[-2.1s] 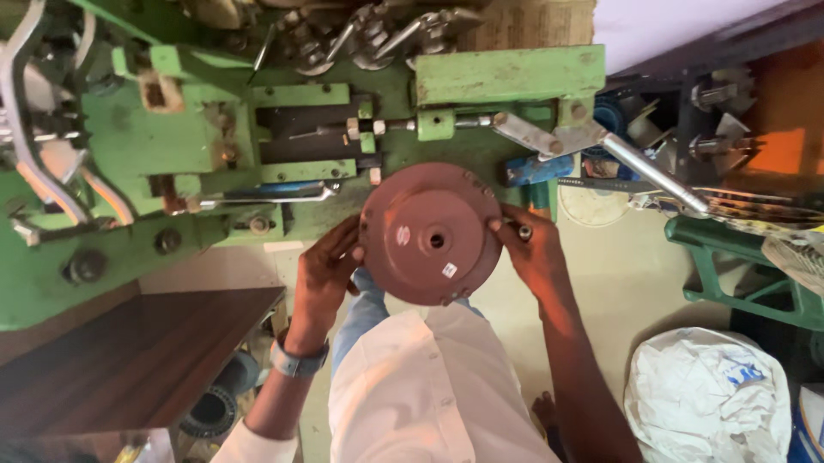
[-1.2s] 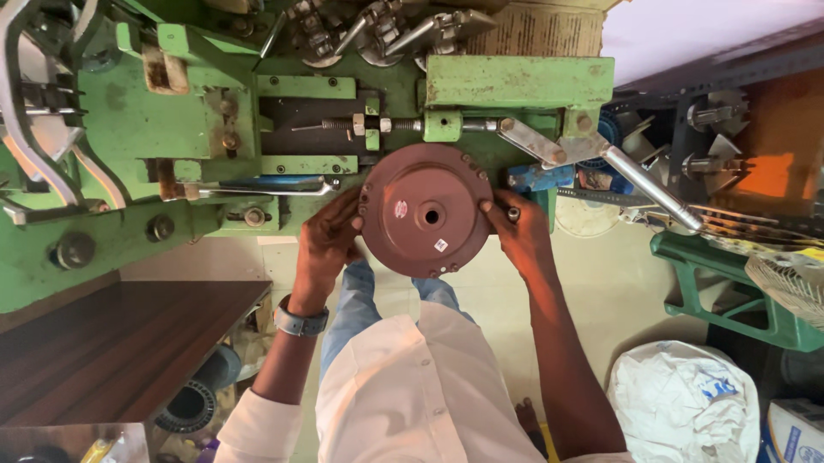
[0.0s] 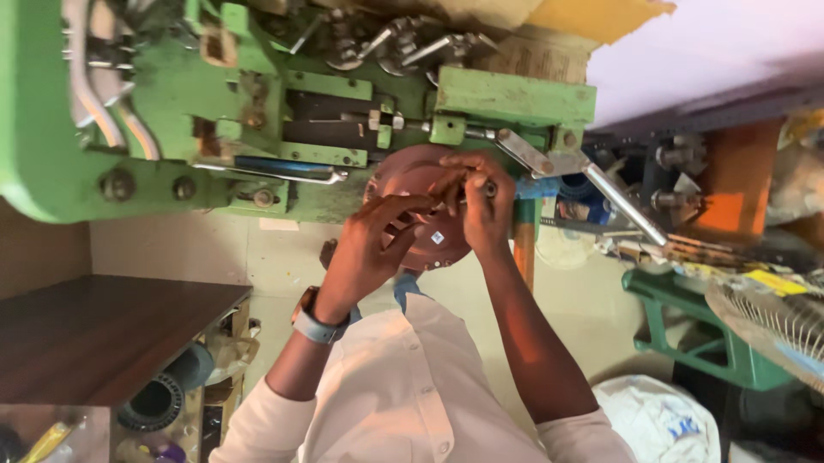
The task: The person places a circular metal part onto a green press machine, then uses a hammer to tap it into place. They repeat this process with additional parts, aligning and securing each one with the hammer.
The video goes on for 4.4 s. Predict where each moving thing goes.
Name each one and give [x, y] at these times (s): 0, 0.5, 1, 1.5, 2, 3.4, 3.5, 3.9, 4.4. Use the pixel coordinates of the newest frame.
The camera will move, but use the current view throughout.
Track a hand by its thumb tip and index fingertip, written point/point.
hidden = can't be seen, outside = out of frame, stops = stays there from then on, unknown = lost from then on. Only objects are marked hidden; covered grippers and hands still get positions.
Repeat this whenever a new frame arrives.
blue-headed hammer with wooden handle: [533, 189] [533, 189] [530, 185] [530, 241] [487, 228] [494, 244] [468, 219] [546, 199] [496, 227]
short steel punch rod: [466, 199] [438, 214] [438, 210] [443, 212] [451, 216] hidden hidden [441, 217] [450, 220]
left hand: [414, 234]/[425, 202] [440, 222]/[442, 193] [426, 222]/[438, 194] [438, 220]/[447, 194] [443, 222]/[451, 199] [438, 223]/[445, 196] [440, 217]/[445, 194] [431, 226]/[443, 209] [442, 225]/[450, 207]
right hand: [480, 176]/[452, 165] [505, 192]/[519, 171] [516, 219]/[563, 168] [523, 265]/[573, 230] [507, 249]/[525, 216] [492, 251]/[510, 219] [486, 247]/[492, 204] [542, 239]/[616, 209] [518, 263]/[530, 236]

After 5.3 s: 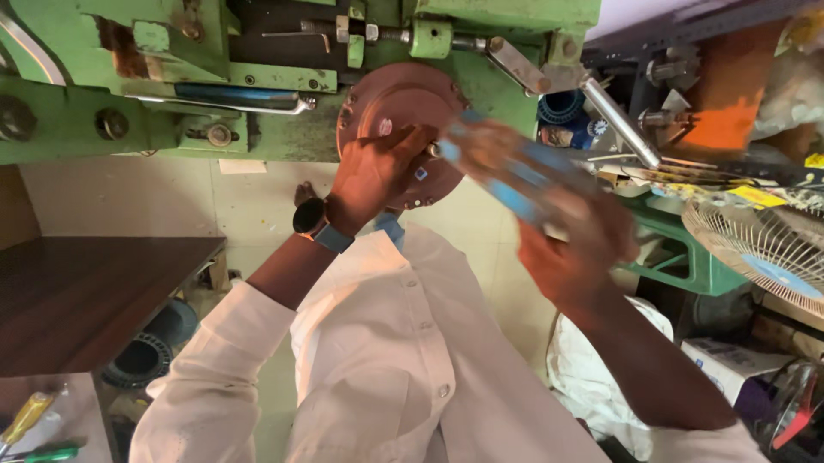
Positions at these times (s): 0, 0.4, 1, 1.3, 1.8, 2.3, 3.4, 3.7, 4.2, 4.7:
blue-headed hammer with wooden handle: [515, 174] [468, 151] [468, 130] [539, 145] [493, 104] [502, 103] [507, 124] [556, 156] [482, 140] [501, 150]
short steel punch rod: [431, 149] [428, 146] [422, 140] [419, 137] [419, 137] [419, 137] [419, 139] [437, 133] [432, 142] [429, 143]
left hand: [425, 157]/[431, 133] [428, 152]/[432, 128] [420, 145]/[422, 118] [338, 134]/[336, 114] [337, 147]/[323, 126] [342, 149]/[333, 122] [414, 148]/[427, 123] [426, 145]/[431, 123] [421, 164]/[429, 138] [425, 169]/[429, 143]
right hand: [497, 184]/[514, 149] [507, 181]/[516, 149] [487, 169]/[514, 117] [536, 173]/[582, 129] [500, 112]/[534, 79] [449, 143]/[475, 104] [493, 151]/[540, 87] [527, 197]/[613, 124] [491, 169]/[512, 109] [488, 167]/[506, 113]

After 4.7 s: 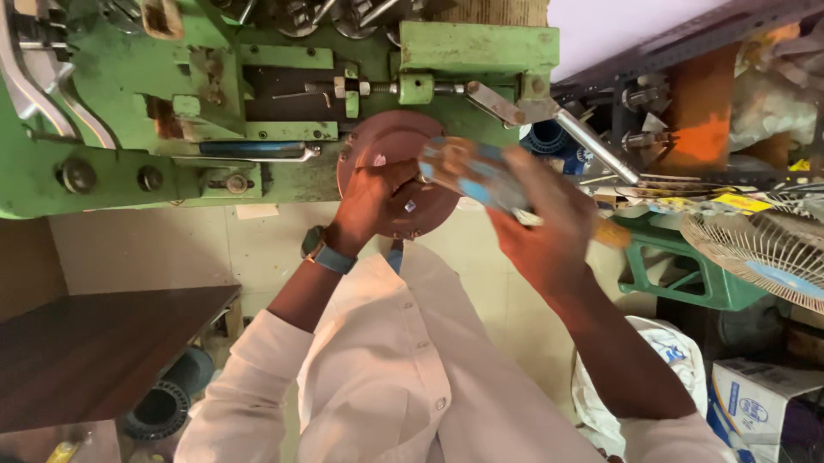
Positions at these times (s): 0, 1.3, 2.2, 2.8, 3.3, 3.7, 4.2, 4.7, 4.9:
round maroon metal fan cover: [399, 172] [399, 172] [400, 190] [500, 298] [435, 252] [434, 235] [437, 229] [476, 244] [545, 223]
blue-headed hammer with wooden handle: [476, 174] [499, 162] [496, 145] stops
short steel punch rod: [422, 177] [244, 210] [322, 235] [367, 187] hidden hidden hidden [378, 207] [379, 210]
left hand: [422, 201]/[422, 178] [231, 190]/[236, 184] [359, 230]/[358, 210] [395, 198]/[375, 145] [383, 186]/[368, 148] [375, 181]/[365, 156] [370, 189]/[356, 163] [389, 199]/[355, 160] [398, 204]/[357, 167]
right hand: [474, 192]/[480, 144] [494, 165]/[514, 139] [440, 216]/[432, 201] [534, 315]/[548, 309] [464, 280]/[474, 282] [465, 267]/[477, 268] [465, 252]/[481, 255] [514, 251]/[502, 248] [560, 247]/[543, 238]

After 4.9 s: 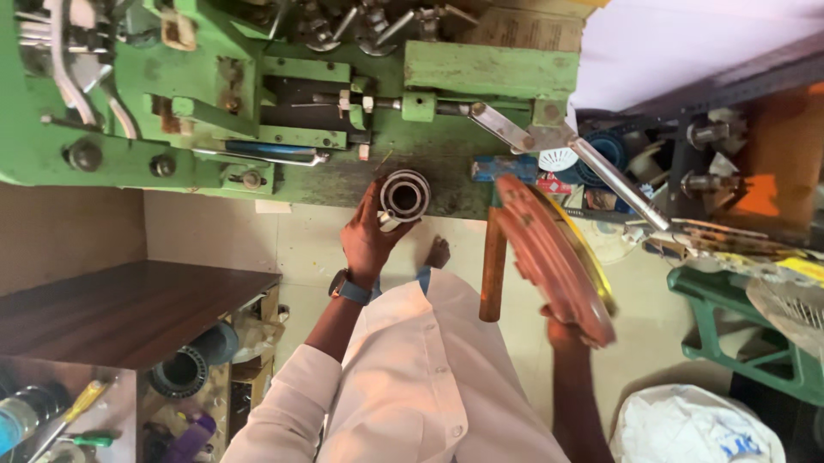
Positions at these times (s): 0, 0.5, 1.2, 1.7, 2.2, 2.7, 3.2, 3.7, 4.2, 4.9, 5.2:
round maroon metal fan cover: [556, 260] [500, 262] [421, 200] [417, 198] [409, 200] [412, 201] [404, 194] stops
blue-headed hammer with wooden handle: [503, 168] [503, 168] [503, 168] [503, 168] [503, 168] [503, 168] [503, 168] [546, 228] [597, 240] [416, 225] [406, 214]
short steel punch rod: [389, 223] [390, 222] [330, 210] [326, 214] [316, 216] [320, 219] [309, 260] [391, 181] [421, 208] hidden hidden
left hand: [414, 219]/[377, 178] [414, 221]/[376, 174] [361, 213]/[363, 197] [359, 213]/[360, 195] [349, 216]/[354, 199] [351, 217]/[357, 202] [296, 240]/[314, 224] [398, 195]/[405, 177] [413, 222]/[429, 197] [421, 217]/[431, 192] [416, 215]/[431, 192]
right hand: [577, 290]/[559, 276] [537, 274]/[521, 262] [482, 207]/[467, 212] [473, 211]/[467, 213] [471, 221]/[460, 217] [479, 223]/[465, 221] [507, 215]/[556, 188] [538, 267]/[575, 228] [586, 291]/[705, 236] [474, 245]/[486, 198] [461, 241]/[485, 182]

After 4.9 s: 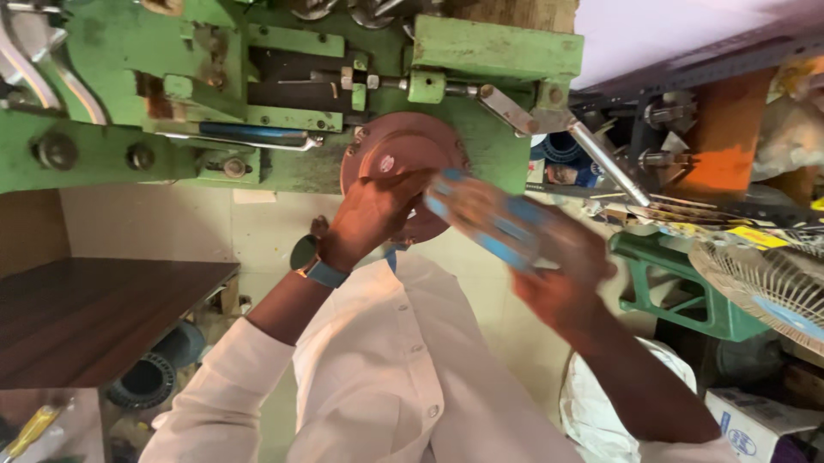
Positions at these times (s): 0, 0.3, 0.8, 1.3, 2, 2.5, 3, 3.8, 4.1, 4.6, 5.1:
blue-headed hammer with wooden handle: [489, 219] [492, 207] [470, 183] [511, 141] [481, 167] [506, 175] [465, 174] [495, 194] [498, 159] [492, 157] [488, 158]
left hand: [419, 200]/[431, 174] [413, 198]/[430, 174] [414, 199]/[431, 181] [441, 171]/[451, 150] [429, 170]/[445, 150] [436, 174]/[445, 147] [435, 175]/[440, 156] [332, 216]/[325, 197] [359, 209]/[364, 191] [370, 208]/[368, 197] [330, 244]/[343, 227]
right hand: [495, 229]/[520, 184] [486, 226]/[530, 168] [474, 217]/[503, 162] [519, 180]/[543, 150] [499, 194]/[536, 136] [496, 196]/[533, 161] [497, 188]/[524, 150] [507, 202]/[510, 182] [503, 169]/[522, 141] [497, 164]/[516, 134] [479, 169]/[515, 133]

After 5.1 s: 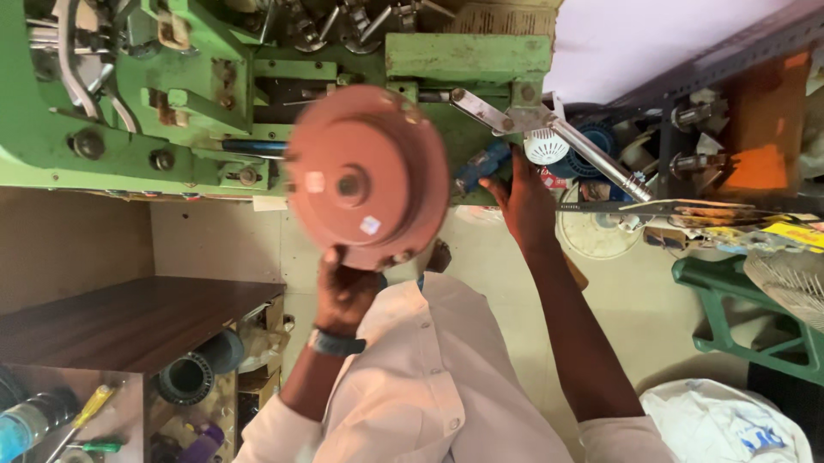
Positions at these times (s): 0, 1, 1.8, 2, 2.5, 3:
round maroon metal fan cover: [367, 177] [212, 265] [248, 278] [231, 305] outside outside
left hand: [331, 249]/[345, 235] [241, 336]/[222, 319] [173, 447]/[138, 421] [233, 462]/[213, 451] outside/[204, 462] outside
right hand: [480, 179]/[514, 142] [397, 195]/[396, 176] [262, 260]/[255, 267] [241, 282]/[242, 305] [182, 416]/[181, 395] outside/[173, 459]

